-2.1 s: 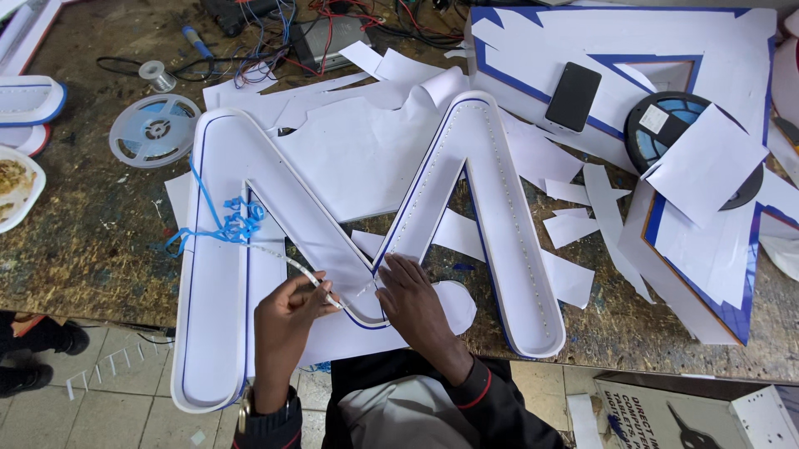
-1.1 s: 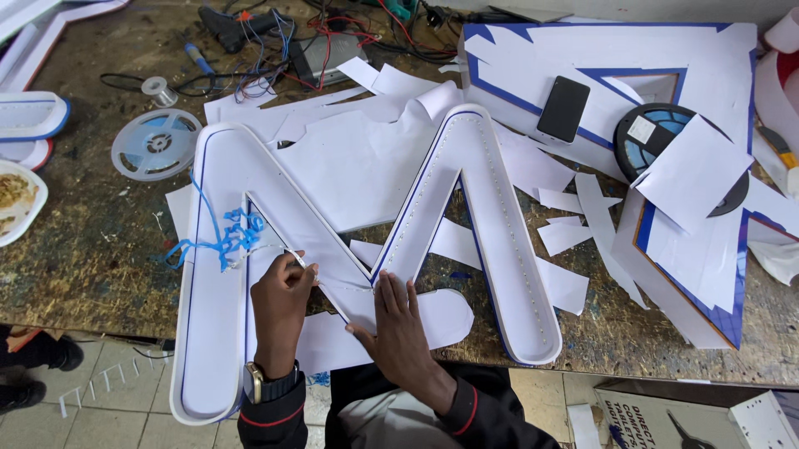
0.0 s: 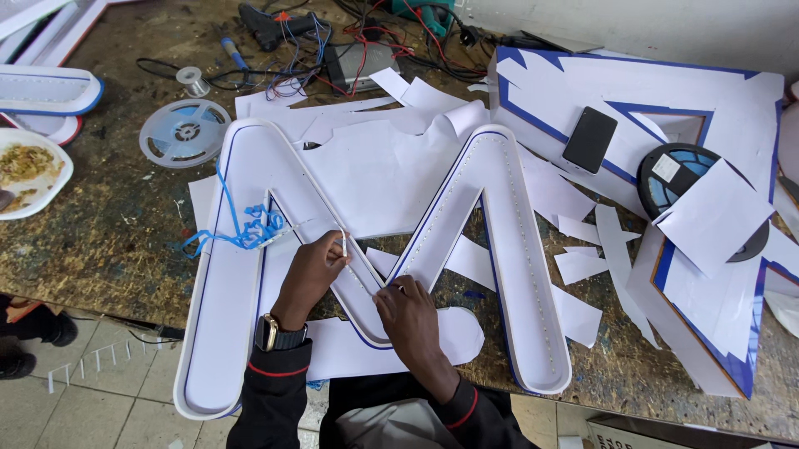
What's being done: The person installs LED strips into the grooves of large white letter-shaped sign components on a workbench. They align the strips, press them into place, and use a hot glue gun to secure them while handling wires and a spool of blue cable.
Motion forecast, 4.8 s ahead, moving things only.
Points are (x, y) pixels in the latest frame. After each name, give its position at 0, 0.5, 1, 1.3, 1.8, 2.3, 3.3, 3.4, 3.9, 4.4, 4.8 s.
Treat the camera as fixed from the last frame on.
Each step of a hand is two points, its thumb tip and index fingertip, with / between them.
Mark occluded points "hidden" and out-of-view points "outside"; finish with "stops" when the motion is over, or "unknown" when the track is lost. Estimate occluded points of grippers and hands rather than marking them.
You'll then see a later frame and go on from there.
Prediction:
white LED strip: (346, 256) (344, 237) (342, 264) (348, 278) (334, 297) (343, 319) (350, 347) (344, 343) (344, 323) (337, 345) (334, 332)
left hand: (353, 264)/(351, 242) (349, 240)/(340, 214) (342, 259)/(345, 249) (359, 283)/(361, 275) (341, 309)/(340, 296) (351, 327)/(350, 313) (354, 345)/(359, 345) (351, 344)/(356, 339) (358, 329)/(349, 312) (355, 349)/(344, 340) (353, 335)/(346, 330)
right hand: (378, 305)/(380, 302) (377, 304)/(381, 305) (377, 310)/(387, 301) (377, 308)/(387, 301) (391, 308)/(387, 307) (395, 299)/(391, 292) (384, 303)/(388, 298) (386, 306)/(390, 304) (387, 308)/(390, 311) (390, 312)/(386, 310) (388, 318)/(378, 315)

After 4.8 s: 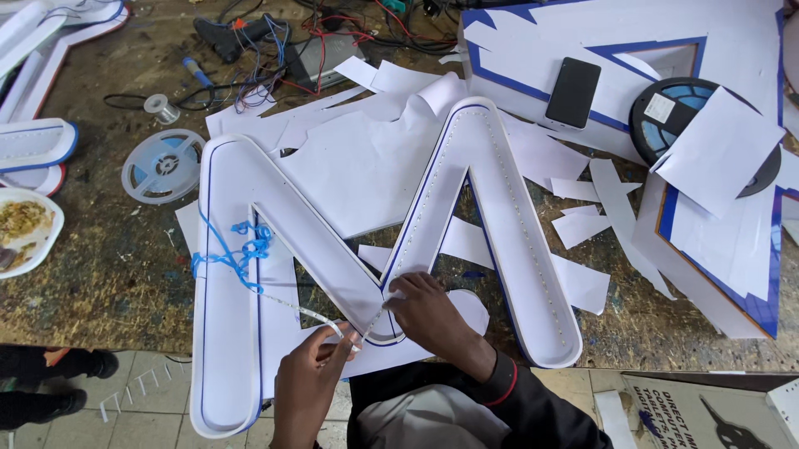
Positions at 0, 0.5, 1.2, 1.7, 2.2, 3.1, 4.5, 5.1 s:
white LED strip: (342, 334) (332, 280) (329, 251) (297, 286) (270, 272) (290, 216) (284, 264) (285, 218)
blue backing tape ribbon: (237, 254) (237, 254) (237, 254) (237, 254) (228, 244) (226, 226) (208, 229) (247, 222)
left hand: (357, 336)/(352, 331) (335, 284)/(340, 279) (331, 245)/(325, 232) (184, 264)/(200, 260) (159, 237)/(159, 231) (245, 149)/(243, 142) (165, 222)/(167, 259) (238, 147)/(240, 154)

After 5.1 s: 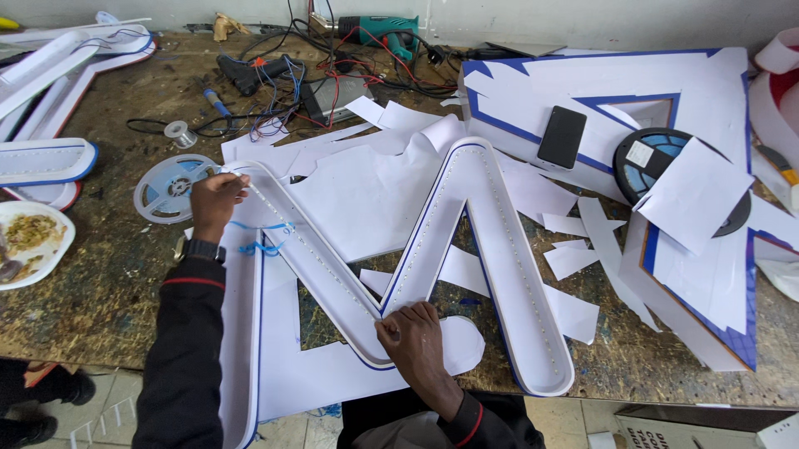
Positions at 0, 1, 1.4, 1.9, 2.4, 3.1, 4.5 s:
white LED strip: (293, 237) (294, 252) (296, 248) (305, 246) (294, 246) (291, 243) (313, 247)
blue backing tape ribbon: (256, 239) (253, 241) (167, 216) (168, 251) (194, 253) (149, 276) (149, 276)
left hand: (255, 169)/(255, 176) (246, 235)/(242, 205) (104, 163)/(101, 159) (109, 291)/(88, 244) (200, 222)/(182, 263) (199, 195)/(217, 203) (272, 179)/(275, 187)

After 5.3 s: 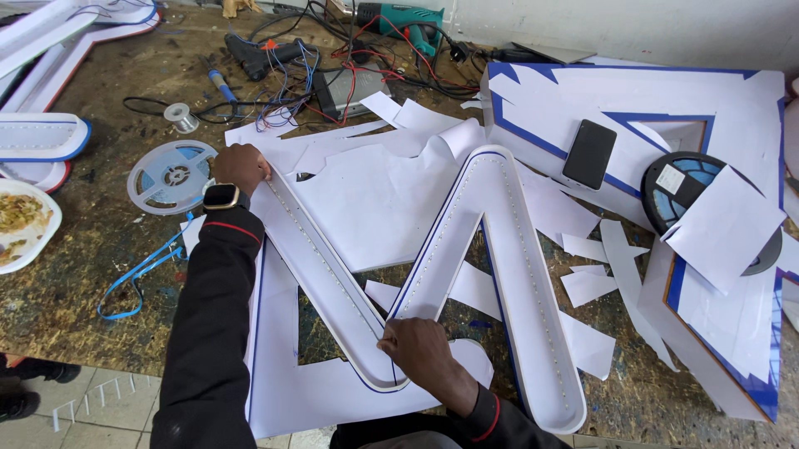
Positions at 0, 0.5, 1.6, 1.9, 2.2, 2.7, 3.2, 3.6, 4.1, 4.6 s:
right hand: (380, 348)/(393, 350) (382, 346)/(394, 351) (391, 345)/(404, 358) (394, 346)/(407, 348) (395, 344)/(408, 359) (384, 350)/(389, 348) (382, 355)/(372, 340) (353, 372)/(363, 337) (326, 381)/(355, 326) (316, 385)/(348, 325)

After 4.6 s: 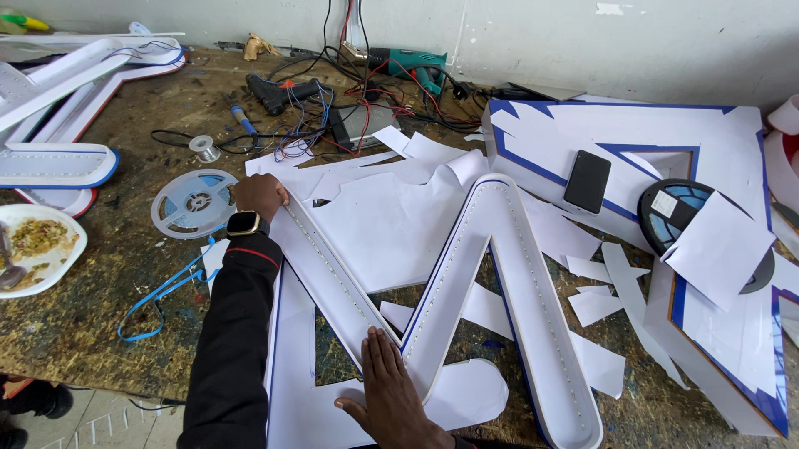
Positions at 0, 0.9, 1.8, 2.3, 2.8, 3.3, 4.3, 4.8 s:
white LED strip: (327, 264) (328, 261) (268, 192) (275, 188) (274, 186) (275, 190) (264, 182) (273, 185)
blue backing tape ribbon: (160, 294) (160, 294) (236, 258) (151, 253) (153, 259) (141, 250) (112, 243) (112, 243)
left hand: (296, 196)/(298, 205) (297, 196)/(299, 203) (222, 163)/(228, 156) (104, 161)/(125, 148) (194, 205)/(203, 201) (140, 175)/(134, 170) (261, 177)/(258, 179) (273, 183)/(277, 183)
right hand: (333, 407)/(364, 345) (328, 391)/(359, 331) (298, 233)/(289, 217) (299, 231)/(294, 221) (297, 230)/(291, 217) (298, 235)/(291, 222) (270, 191)/(274, 189) (272, 193)/(276, 191)

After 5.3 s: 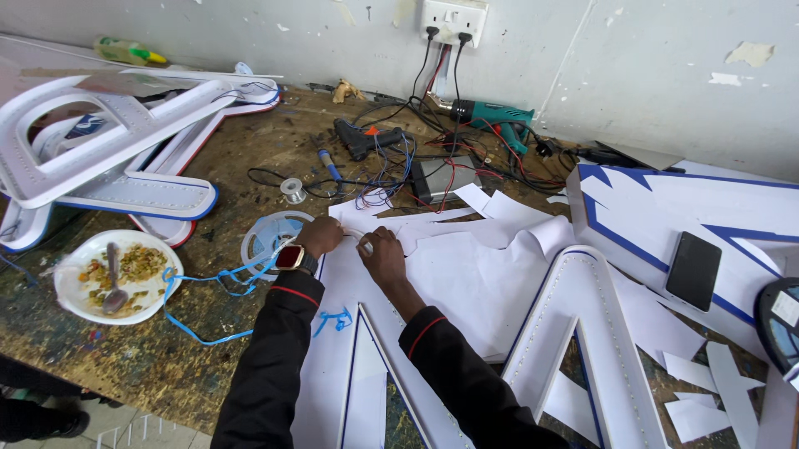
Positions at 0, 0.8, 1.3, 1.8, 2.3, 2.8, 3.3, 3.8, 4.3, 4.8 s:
left hand: (354, 228)/(348, 237) (367, 229)/(353, 240) (360, 229)/(350, 238) (359, 235)/(352, 235) (361, 234)/(358, 234) (349, 221)/(341, 236) (348, 232)/(339, 244) (352, 232)/(344, 246) (356, 234)/(348, 255) (354, 236)/(347, 243)

